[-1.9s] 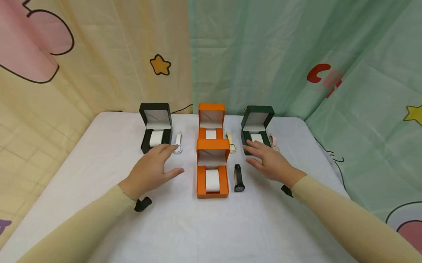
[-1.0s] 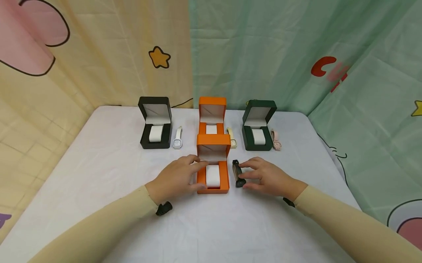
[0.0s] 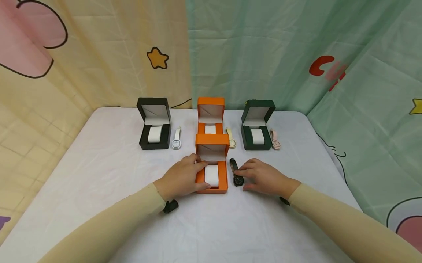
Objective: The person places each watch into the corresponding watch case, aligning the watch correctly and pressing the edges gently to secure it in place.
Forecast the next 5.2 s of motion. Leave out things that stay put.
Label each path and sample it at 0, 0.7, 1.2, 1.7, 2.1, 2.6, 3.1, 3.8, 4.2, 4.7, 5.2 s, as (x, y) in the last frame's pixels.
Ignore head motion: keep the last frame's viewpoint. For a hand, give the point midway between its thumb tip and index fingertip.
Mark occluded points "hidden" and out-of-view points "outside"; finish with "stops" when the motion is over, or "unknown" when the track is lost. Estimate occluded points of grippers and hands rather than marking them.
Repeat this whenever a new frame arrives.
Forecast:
black wristwatch: (237, 178) (236, 178) (236, 178) (237, 177) (238, 175) (239, 174) (238, 170) (237, 165) (238, 157) (236, 146) (232, 142)
white watch cushion: (212, 176) (211, 175) (211, 175) (211, 173) (212, 173) (212, 171) (211, 167) (212, 165) (211, 155) (216, 146) (218, 143)
left hand: (207, 177) (208, 177) (209, 176) (208, 175) (209, 174) (208, 173) (209, 168) (209, 165) (208, 155) (211, 146) (216, 143)
right hand: (237, 183) (236, 182) (236, 183) (237, 181) (238, 179) (239, 178) (238, 174) (236, 168) (237, 160) (234, 150) (232, 145)

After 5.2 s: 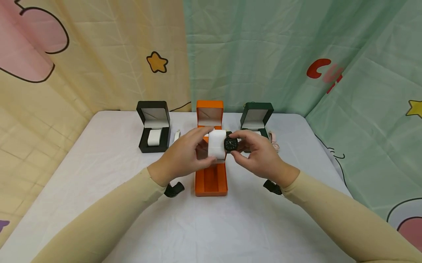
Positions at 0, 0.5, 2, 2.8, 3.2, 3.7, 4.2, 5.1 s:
right hand: (230, 147) (229, 144) (227, 144) (227, 139) stops

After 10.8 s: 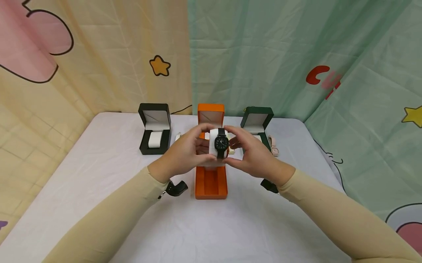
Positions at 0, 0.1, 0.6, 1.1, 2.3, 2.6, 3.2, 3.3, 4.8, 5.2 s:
black wristwatch: (222, 143) (222, 143) (221, 143) (220, 141) (218, 141) (218, 140) (219, 141) (219, 144) (213, 175) (213, 176)
white watch cushion: (218, 143) (218, 143) (219, 144) (217, 142) (216, 142) (216, 141) (217, 142) (217, 145) (212, 178) (212, 179)
left hand: (215, 144) (216, 145) (216, 146) (214, 144) (213, 143) (213, 142) (213, 144) (213, 146) (207, 179) (207, 179)
right hand: (223, 145) (222, 145) (221, 145) (218, 143) (219, 143) (218, 142) (219, 143) (219, 146) (214, 179) (214, 180)

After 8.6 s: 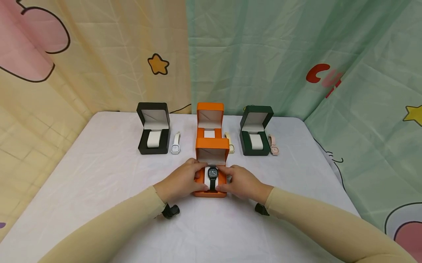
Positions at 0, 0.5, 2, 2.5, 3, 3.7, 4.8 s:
left hand: (207, 179) (207, 179) (207, 179) (207, 179) (204, 176) (201, 141) (201, 150)
right hand: (215, 179) (214, 179) (214, 179) (214, 179) (219, 178) (221, 140) (221, 148)

